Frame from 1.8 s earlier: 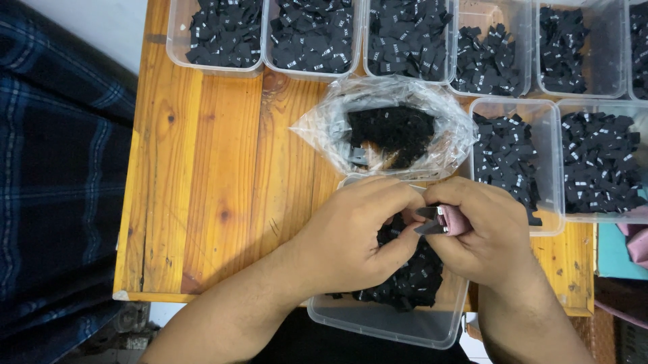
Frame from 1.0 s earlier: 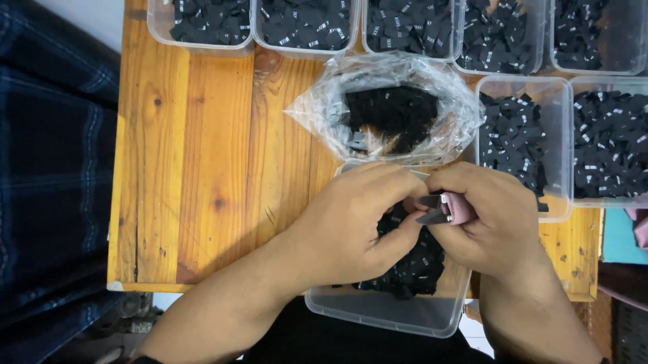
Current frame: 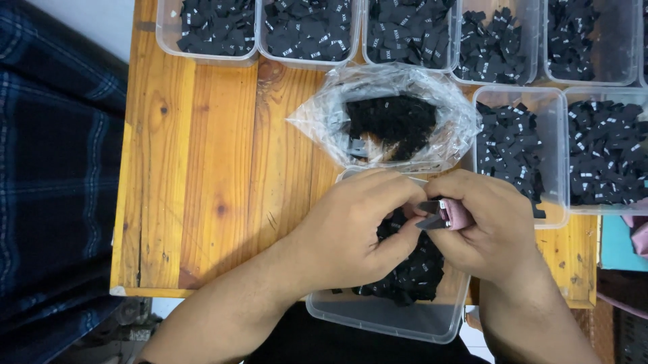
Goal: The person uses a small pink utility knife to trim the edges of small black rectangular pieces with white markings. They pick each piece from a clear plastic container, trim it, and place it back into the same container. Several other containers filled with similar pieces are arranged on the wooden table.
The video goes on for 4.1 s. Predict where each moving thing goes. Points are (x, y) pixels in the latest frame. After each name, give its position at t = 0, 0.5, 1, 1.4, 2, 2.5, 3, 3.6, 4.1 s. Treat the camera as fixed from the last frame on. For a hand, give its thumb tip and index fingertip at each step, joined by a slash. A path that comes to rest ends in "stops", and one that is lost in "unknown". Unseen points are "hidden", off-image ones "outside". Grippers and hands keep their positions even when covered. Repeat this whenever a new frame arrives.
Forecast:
pink thread snips with black blades: (446, 214) (450, 211) (465, 215) (470, 214) (474, 217) (482, 218) (486, 219) (485, 221) (472, 228)
small black fabric label: hidden hidden (426, 200) (430, 200) (429, 208) (425, 211) (425, 212) (425, 213) (427, 217)
left hand: (423, 222)/(421, 218) (422, 216)/(424, 212) (416, 207)/(424, 209) (420, 210)/(425, 212) stops
right hand: (423, 208)/(426, 201) (432, 207)/(431, 188) (434, 198)/(437, 186) (436, 196)/(441, 189) (442, 200)/(451, 187) (448, 198)/(460, 188) (453, 196)/(465, 189) (449, 198)/(464, 184) (438, 211)/(445, 188)

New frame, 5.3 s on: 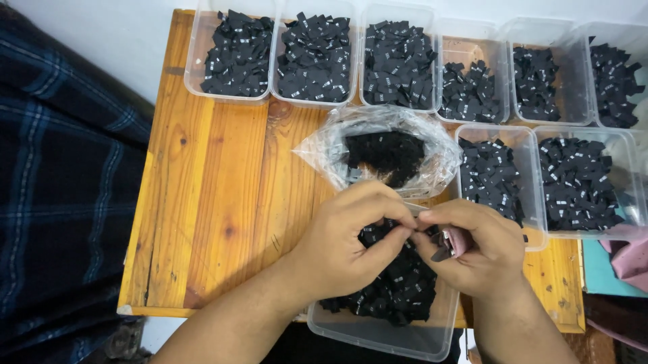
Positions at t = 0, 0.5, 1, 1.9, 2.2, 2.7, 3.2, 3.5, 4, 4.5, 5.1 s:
pink thread snips with black blades: (449, 242) (467, 219) (440, 216) (431, 215) (428, 217) (433, 215) (428, 214) stops
small black fabric label: (415, 229) (401, 211) (397, 198) (400, 206) (397, 207) (396, 203) (396, 198) (395, 198) (400, 202) stops
left hand: (408, 224)/(413, 226) (393, 208)/(399, 202) (388, 199)/(387, 192) (392, 205)/(394, 207) (389, 207)/(392, 209) (387, 205)/(392, 202) (389, 200)/(398, 192) (393, 204)/(395, 188) (397, 207)/(400, 195) (398, 209)/(402, 197) (397, 208)/(400, 203)
right hand: (414, 232)/(426, 216) (461, 227)/(437, 197) (420, 223)/(418, 195) (411, 222)/(416, 201) (412, 224)/(410, 204) (419, 225)/(414, 191) (418, 225)/(417, 196) (417, 224)/(409, 196) stops

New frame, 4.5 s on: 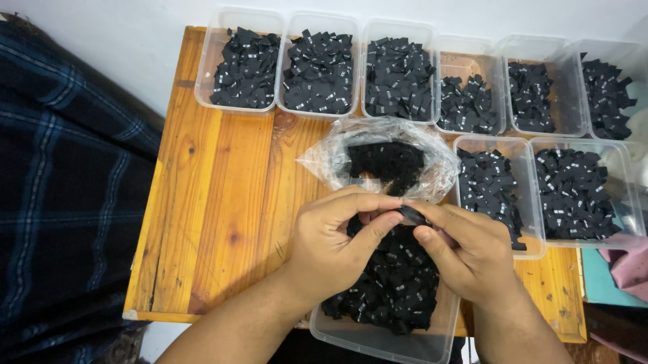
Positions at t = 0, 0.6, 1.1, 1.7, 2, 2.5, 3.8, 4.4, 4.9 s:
left hand: (399, 215)/(402, 203) (397, 214)/(400, 209) (396, 213)/(399, 213) (396, 214)/(398, 217) (395, 214)/(398, 218) (395, 213)/(399, 215) (397, 215)/(400, 213) stops

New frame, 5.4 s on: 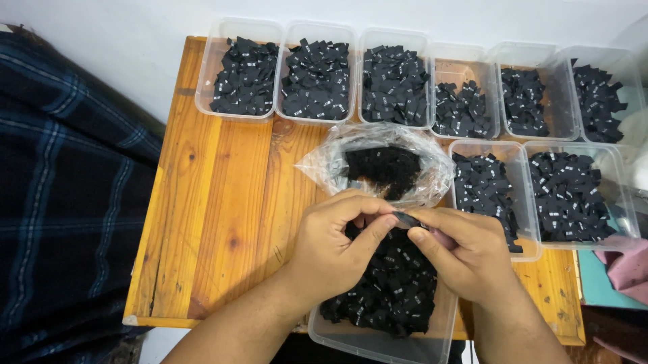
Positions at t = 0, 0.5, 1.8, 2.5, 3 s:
pink thread snips with black blades: (424, 226) (428, 224) (442, 222) (440, 221) (445, 226)
right hand: (413, 231)/(405, 212) (416, 232)/(410, 204) (411, 234)/(417, 206) (414, 220)/(412, 196) (418, 224)/(416, 204)

